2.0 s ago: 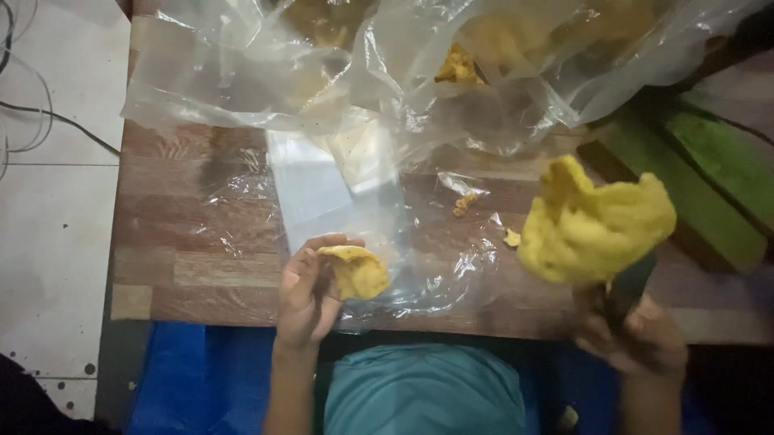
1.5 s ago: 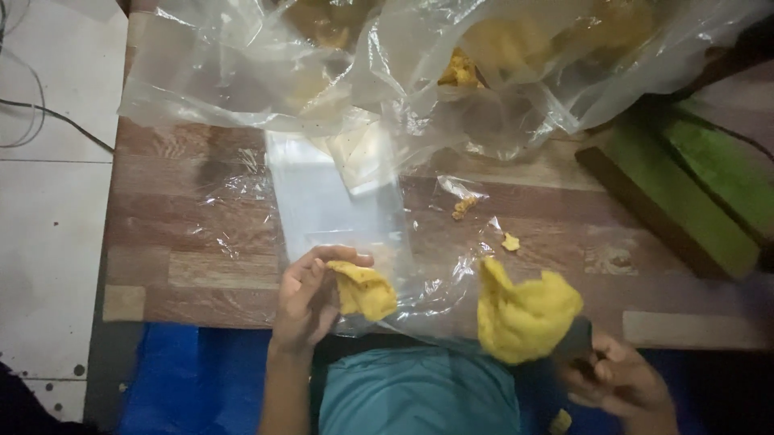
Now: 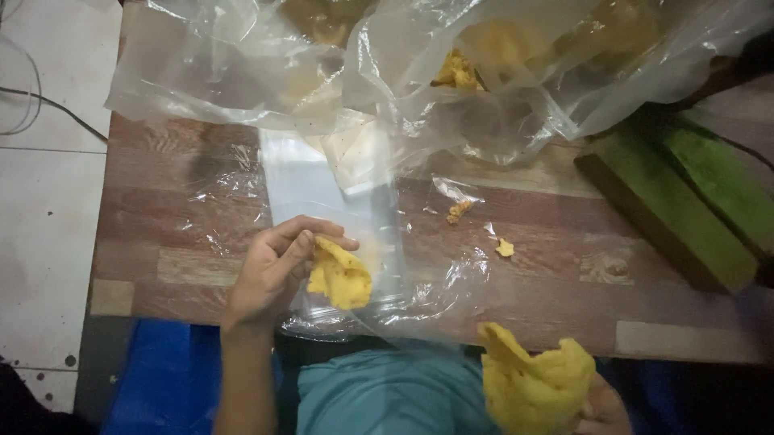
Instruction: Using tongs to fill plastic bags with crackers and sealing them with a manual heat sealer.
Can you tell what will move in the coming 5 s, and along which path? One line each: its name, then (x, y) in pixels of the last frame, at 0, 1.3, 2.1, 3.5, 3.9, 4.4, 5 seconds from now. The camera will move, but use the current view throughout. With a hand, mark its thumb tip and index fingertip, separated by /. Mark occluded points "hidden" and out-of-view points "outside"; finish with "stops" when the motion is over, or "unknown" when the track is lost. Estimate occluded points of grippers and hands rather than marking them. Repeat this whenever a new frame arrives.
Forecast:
metal tongs with black tips: hidden (520, 376) (513, 319) (572, 325) (571, 322) (568, 314) (590, 343)
small clear bag of crackers: (360, 288) (362, 301) (418, 287) (426, 287) (439, 298) (449, 310) (438, 311)
large curled yellow cracker: (536, 381) (460, 366) (427, 283) (431, 274) (429, 291) (427, 295) (416, 290)
left hand: (311, 235)/(340, 234) (300, 244)/(332, 244) (368, 289)/(375, 247) (373, 289)/(373, 256) (381, 309)/(386, 259) (392, 330)/(397, 271) (382, 303)/(387, 256)
right hand: (566, 399)/(520, 365) (544, 395)/(539, 397) (537, 346)/(508, 313) (604, 366)/(577, 290) (598, 365)/(572, 280) (594, 364)/(568, 273) (640, 386)/(600, 303)

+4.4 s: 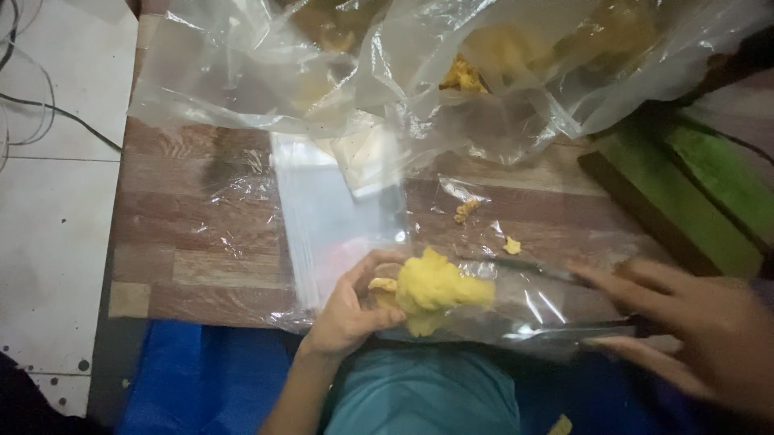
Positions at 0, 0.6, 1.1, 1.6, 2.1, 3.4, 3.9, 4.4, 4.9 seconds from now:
metal tongs with black tips: (574, 302) (598, 330) (583, 305) (558, 289) (561, 307) (501, 114) (510, 90) (493, 100) (628, 235)
small clear bag of crackers: (460, 300) (449, 300) (453, 304) (456, 300) (437, 301) (356, 260) stops
large curled yellow cracker: (438, 285) (427, 281) (430, 288) (421, 299) (410, 293) (345, 263) (346, 262) stops
left hand: (405, 319)/(408, 264) (395, 293)/(398, 250) (398, 320)/(395, 279) (399, 333)/(420, 260) (384, 318)/(397, 263) (312, 282)/(321, 208) (314, 279)/(326, 208) stops
right hand: (601, 350)/(574, 262) (647, 371)/(606, 291) (629, 344)/(598, 268) (592, 332)/(568, 264) (604, 342)/(569, 271) (483, 121)/(506, 74) (496, 104)/(515, 62) (483, 112)/(488, 79) (644, 267)/(629, 257)

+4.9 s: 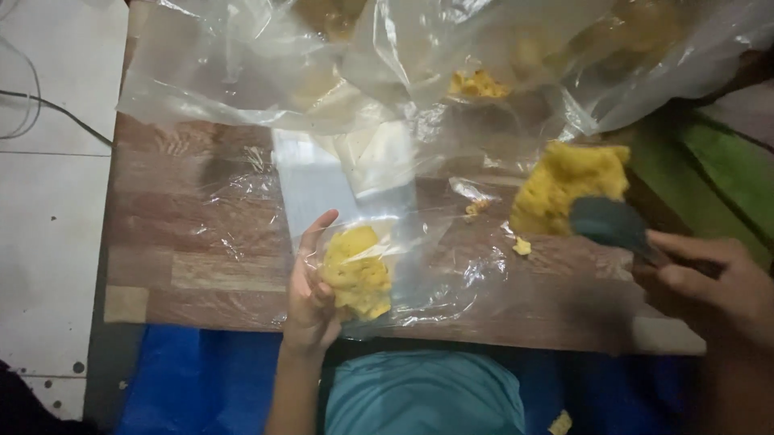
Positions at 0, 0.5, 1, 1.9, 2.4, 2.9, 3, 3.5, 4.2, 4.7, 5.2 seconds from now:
metal tongs with black tips: (641, 239) (584, 288) (613, 291) (603, 339) (643, 218) (517, 124) (500, 108) (555, 172) (581, 280) (582, 298) (578, 311)
small clear bag of crackers: (369, 269) (371, 273) (374, 277) (414, 332) (370, 269) (373, 272) (372, 272) (364, 268) (368, 270) (413, 297) (413, 307)
large curled yellow cracker: (358, 273) (360, 273) (362, 277) (386, 319) (355, 274) (357, 276) (358, 277) (353, 270) (351, 274) (382, 292) (369, 289)
broad flat yellow cracker: (568, 187) (507, 232) (535, 229) (513, 363) (514, 408) stops
small yellow cracker: hidden hidden hidden hidden (492, 84) (492, 84) (492, 84) (493, 120) (484, 261) (462, 295) (417, 319)
left hand: (323, 291)/(334, 213) (333, 295)/(328, 215) (342, 304)/(326, 216) (356, 347)/(361, 236) (326, 297)/(328, 218) (328, 297)/(328, 219) (327, 297)/(329, 218) (321, 289)/(326, 218) (321, 308)/(321, 217) (364, 323)/(349, 225) (350, 324)/(344, 227)
right hand: (658, 273)/(641, 262) (621, 321)/(587, 285) (648, 323)/(612, 273) (656, 372)/(580, 307) (683, 281)/(673, 202) (523, 167)/(548, 112) (487, 138)/(520, 65) (578, 208)/(551, 185) (611, 313)/(568, 269) (617, 332)/(569, 266) (616, 345)/(570, 270)

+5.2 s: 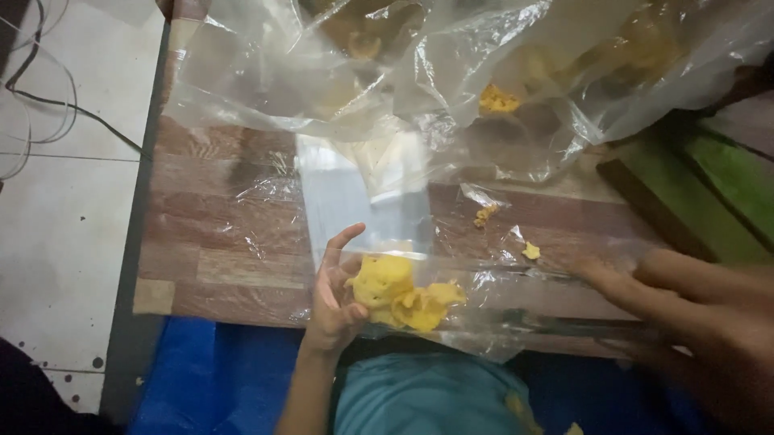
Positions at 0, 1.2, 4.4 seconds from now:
metal tongs with black tips: (580, 304) (549, 354) (650, 177)
small clear bag of crackers: (423, 300) (415, 309) (410, 282)
large curled yellow cracker: (382, 282) (376, 283) (367, 267)
small yellow cracker: (428, 304) (420, 319) (410, 288)
left hand: (365, 312)/(359, 225) (351, 314)/(360, 224) (342, 285)/(351, 210)
right hand: (617, 338)/(572, 266) (595, 404)/(550, 306) (689, 230)/(706, 147)

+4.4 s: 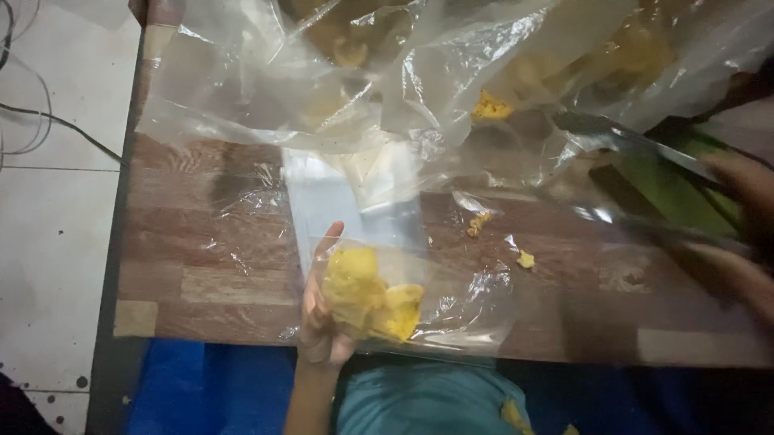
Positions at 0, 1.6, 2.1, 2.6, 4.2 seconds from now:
metal tongs with black tips: (641, 187) (535, 114) (592, 190) (655, 275) (594, 314)
small clear bag of crackers: (399, 300) (393, 290) (389, 284) (404, 290) (413, 304)
large curled yellow cracker: (354, 285) (361, 280) (360, 274) (376, 278) (365, 290)
small yellow cracker: (398, 312) (405, 308) (408, 296) (422, 304) hidden
small curled yellow cracker: hidden hidden hidden (515, 253) (436, 295)
left hand: (328, 309)/(337, 224) (333, 305)/(345, 229) (322, 297)/(340, 226) (349, 308)/(346, 227) (338, 327)/(352, 233)
right hand: (681, 242)/(696, 157) (536, 146)/(529, 82) unknown

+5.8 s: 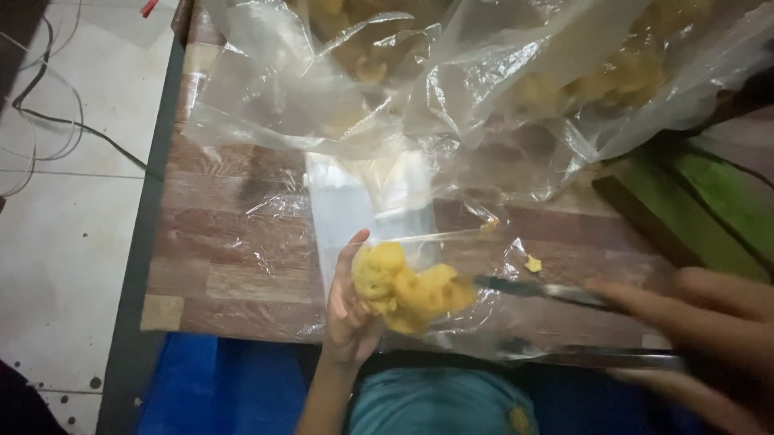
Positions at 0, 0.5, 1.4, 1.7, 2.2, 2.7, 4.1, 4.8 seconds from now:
metal tongs with black tips: (580, 324) (664, 284) (532, 213) (527, 226) stops
small clear bag of crackers: (423, 290) (400, 278) (383, 261) (465, 236) (564, 189) (553, 197) (520, 163) (481, 192)
large curled yellow cracker: (379, 275) (363, 266) (355, 251) (438, 241) (548, 215) (531, 213) (499, 183) (462, 200)
small curled yellow cracker: (438, 290) (405, 276) (389, 260) (484, 226) (571, 184) (562, 194) (528, 167) (489, 187)
left hand: (368, 308)/(365, 233) (361, 300)/(359, 232) (349, 293)/(356, 248) (454, 286)/(428, 223) (543, 256)/(467, 154) (533, 165)/(524, 154) (474, 145)/(472, 128) (336, 210)/(397, 199)
right hand: (630, 375)/(589, 276) (684, 323)/(692, 265) (539, 232)/(605, 200) (672, 284)/(595, 189) (622, 145)/(596, 124) (624, 150)/(601, 142) (579, 149)/(591, 132) (577, 125)/(581, 123)

